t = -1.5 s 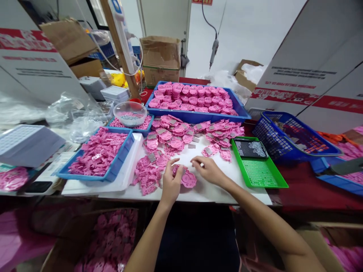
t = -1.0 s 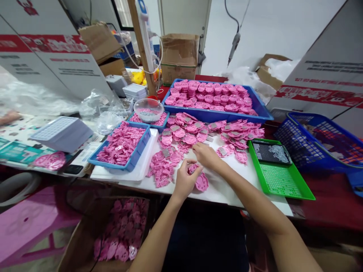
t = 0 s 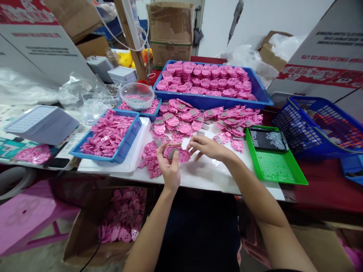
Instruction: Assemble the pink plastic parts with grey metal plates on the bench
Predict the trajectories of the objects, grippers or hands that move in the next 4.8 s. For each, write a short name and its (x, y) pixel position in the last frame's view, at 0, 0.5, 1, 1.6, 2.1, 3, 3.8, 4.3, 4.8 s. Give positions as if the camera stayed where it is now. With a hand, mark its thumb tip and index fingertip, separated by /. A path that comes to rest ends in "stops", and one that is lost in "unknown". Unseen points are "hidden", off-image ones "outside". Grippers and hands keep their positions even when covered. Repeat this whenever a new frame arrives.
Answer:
pink plastic shell with grey plate: (177, 154) (181, 148) (183, 152) (191, 155) (194, 159) (190, 153) (188, 154) (186, 154) (187, 159)
small pink plastic insert: hidden hidden hidden hidden hidden hidden hidden (199, 135) (185, 150)
left hand: (150, 150)/(141, 142) (158, 150)/(150, 150) (160, 150)/(157, 152) (169, 156)/(167, 153) (174, 161)/(171, 158) (170, 154)/(166, 147) (165, 150)/(163, 148) (158, 148)/(158, 144) (154, 148)/(157, 145)
right hand: (161, 143)/(164, 147) (161, 135)/(165, 139) (165, 137)/(166, 140) (170, 143)/(173, 147) (170, 150)/(172, 153) (164, 138)/(162, 138) (142, 144)/(141, 146) (172, 139)/(172, 134) (161, 151)/(157, 146)

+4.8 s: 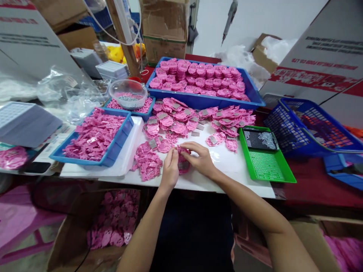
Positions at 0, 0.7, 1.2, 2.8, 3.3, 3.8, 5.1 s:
pink plastic shell with grey plate: (183, 159) (165, 178) (191, 173) hidden hidden (184, 179) (199, 159)
left hand: (149, 149)/(152, 145) (154, 164)/(151, 158) (170, 156)/(166, 151) unknown
right hand: (156, 152)/(153, 147) (155, 161)/(155, 153) (171, 155)/(171, 151) (158, 165)/(164, 164) unknown

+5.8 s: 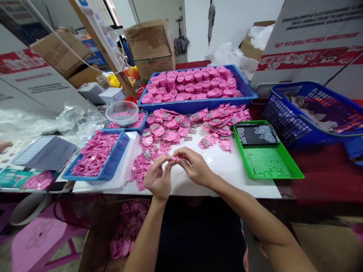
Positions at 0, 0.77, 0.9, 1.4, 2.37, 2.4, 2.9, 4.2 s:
pink plastic shell with grey plate: (176, 159) (173, 161) (174, 160) (177, 162) (177, 163) (177, 161) (236, 99) hidden
left hand: (145, 161)/(139, 158) (143, 166)/(144, 157) (143, 163)/(144, 157) (145, 165)/(146, 160) (146, 163)/(147, 160) (145, 162)/(146, 157) (152, 165)/(153, 163) (141, 158)/(142, 152)
right hand: (149, 159)/(147, 156) (148, 167)/(142, 162) (147, 166)/(142, 160) (149, 166)/(145, 164) (148, 165)/(148, 165) (149, 163)/(149, 163) (205, 103)/(206, 98) (156, 159)/(151, 149)

